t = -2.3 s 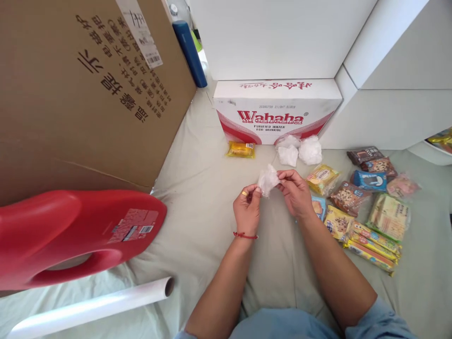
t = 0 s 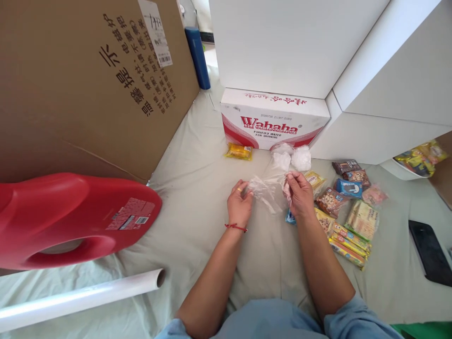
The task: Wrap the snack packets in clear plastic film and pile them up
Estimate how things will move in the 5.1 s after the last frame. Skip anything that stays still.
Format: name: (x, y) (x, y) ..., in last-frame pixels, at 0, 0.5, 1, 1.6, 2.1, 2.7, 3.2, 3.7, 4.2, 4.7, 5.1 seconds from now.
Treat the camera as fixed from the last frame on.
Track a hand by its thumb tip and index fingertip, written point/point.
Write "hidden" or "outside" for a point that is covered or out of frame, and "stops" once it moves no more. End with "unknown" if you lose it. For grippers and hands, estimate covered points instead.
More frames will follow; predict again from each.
clear plastic film sheet: (268, 191) (285, 195) (269, 205) (242, 221) (233, 230) (238, 237) (245, 233) (257, 228) (258, 247) (251, 246) (263, 230)
left hand: (254, 191)/(250, 184) (247, 189)/(247, 190) (225, 204)/(222, 205) (212, 221)/(212, 223) (203, 224)/(213, 222) (227, 220)/(226, 229) (239, 230)/(237, 233) (249, 239)/(246, 238) (245, 224)/(243, 231) (206, 222)/(207, 231) (233, 238)/(246, 227)
right hand: (288, 175)/(288, 177) (332, 180)/(328, 184) (316, 192)/(313, 196) (260, 191)/(253, 189) (230, 217)/(225, 220) (245, 233)/(242, 234) (243, 232)/(247, 232) (261, 213)/(258, 219) (247, 235)/(251, 235) (291, 237)/(293, 236) (292, 237)/(294, 238)

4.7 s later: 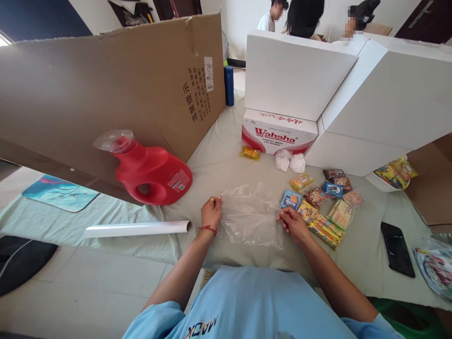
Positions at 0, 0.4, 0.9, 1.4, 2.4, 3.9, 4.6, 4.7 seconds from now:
clear plastic film sheet: (250, 217) (260, 209) (260, 210) (260, 211) (260, 217) (252, 218) (250, 221) (250, 215)
golden yellow snack packet: (250, 153) (250, 153) (250, 153) (250, 153) (249, 153) (252, 214) stops
left hand: (221, 196)/(221, 204) (238, 211)/(248, 206) (241, 218)/(242, 206) (225, 212)/(226, 206) (249, 219)/(248, 202) (237, 211)/(239, 198) (229, 253)/(232, 239) (226, 244)/(229, 240)
right hand: (279, 212)/(282, 215) (281, 216)/(283, 220) (283, 213)/(279, 213) (243, 263)/(233, 244) (256, 160)/(254, 151) (258, 221)/(249, 213) (279, 247)/(275, 249) (278, 243)/(275, 246)

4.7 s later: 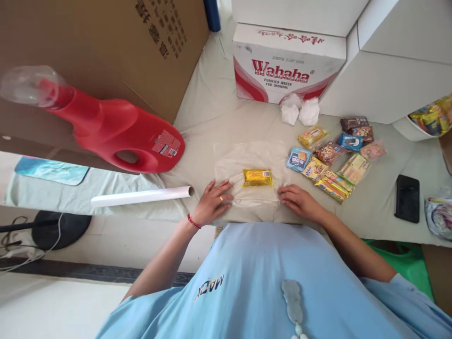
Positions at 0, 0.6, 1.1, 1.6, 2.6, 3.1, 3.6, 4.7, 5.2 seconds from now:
clear plastic film sheet: (252, 176) (242, 160) (247, 159) (247, 160) (241, 172) (258, 172) (250, 170) (340, 154) (345, 159)
golden yellow snack packet: (258, 177) (258, 177) (253, 170) (251, 171) (248, 174) (252, 171) (250, 171) (340, 154) (345, 159)
left hand: (230, 205)/(233, 201) (201, 171)/(198, 167) (247, 172)/(253, 167) (247, 175)/(250, 169) (232, 172)/(227, 172) (259, 186)/(262, 174) (256, 186)/(263, 176) (226, 206)/(229, 203) (224, 204)/(227, 199)
right hand: (283, 201)/(279, 204) (276, 164)/(274, 166) (277, 150)/(277, 151) (250, 146)/(248, 145) (254, 189)/(244, 179) (278, 173)/(268, 170) (259, 166)/(259, 164) (353, 156)/(342, 147) (352, 146)/(351, 147)

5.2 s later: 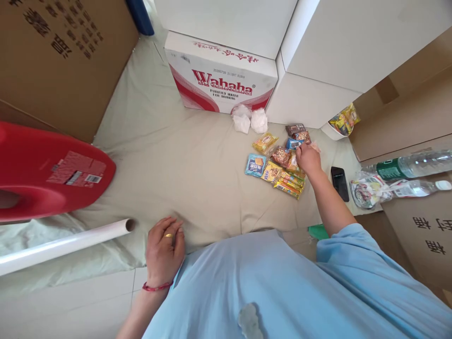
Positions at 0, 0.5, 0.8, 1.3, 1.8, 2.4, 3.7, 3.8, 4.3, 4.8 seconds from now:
clear plastic film sheet: (242, 121) (242, 121) (243, 122) (233, 152) (243, 189) (238, 192) (220, 185) (220, 187) (220, 191) (220, 186)
left hand: (181, 230)/(184, 223) (186, 222)/(187, 216) (185, 225)/(187, 217) (181, 224)/(186, 219) (232, 201)/(234, 193) (227, 205)/(231, 206) (204, 197)/(208, 196) (203, 197)/(206, 196) (196, 196)/(198, 197) (190, 193)/(190, 195)
right hand: (298, 149)/(297, 150) (280, 144)/(278, 146) (252, 126)/(251, 128) (242, 149)/(246, 152) (254, 186)/(257, 185) (249, 182)/(251, 184) (230, 196)/(230, 197) (232, 194)/(233, 196) (238, 187)/(240, 189) (258, 190)/(259, 191)

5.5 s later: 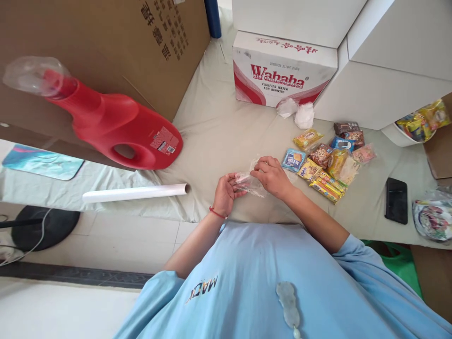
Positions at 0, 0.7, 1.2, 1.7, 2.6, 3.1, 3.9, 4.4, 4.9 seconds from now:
clear plastic film sheet: (251, 183) (249, 169) (254, 163) (250, 163) (257, 163) (254, 159) (258, 157) (255, 159) (257, 161)
left hand: (232, 173)/(238, 177) (218, 160)/(221, 172) (229, 149)/(227, 158) (235, 159)/(231, 156) (242, 175)/(233, 183) (227, 164)/(231, 165) (233, 176)/(238, 154) (231, 168)/(233, 171) (228, 164)/(230, 162)
right hand: (255, 174)/(249, 176) (283, 165)/(284, 166) (267, 172)/(264, 150) (258, 156)/(261, 160) (277, 155)/(277, 160) (276, 154)/(276, 159) (281, 153)/(285, 152) (275, 160)/(271, 157) (230, 211)/(222, 199)

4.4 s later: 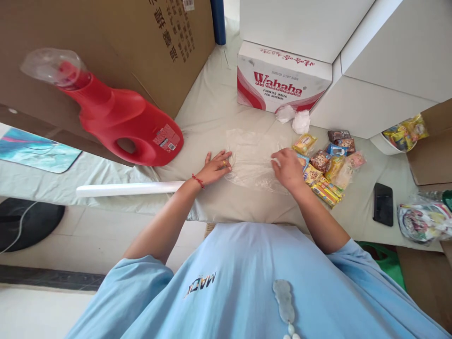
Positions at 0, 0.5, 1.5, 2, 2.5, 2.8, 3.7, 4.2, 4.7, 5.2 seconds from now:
crumpled ball of plastic film: (301, 122) (301, 122) (301, 122) (301, 122) (300, 121) (298, 112) (302, 122) stops
left hand: (231, 168)/(233, 172) (227, 164)/(230, 163) (246, 160)/(242, 147) stops
right hand: (273, 162)/(269, 159) (228, 210)/(221, 198) (270, 174)/(274, 161) (252, 156)/(250, 146) (293, 131)/(296, 124) (289, 118)/(293, 108) (328, 155)/(327, 147) (307, 167)/(308, 156) (312, 146)/(316, 138) (358, 165)/(373, 165)

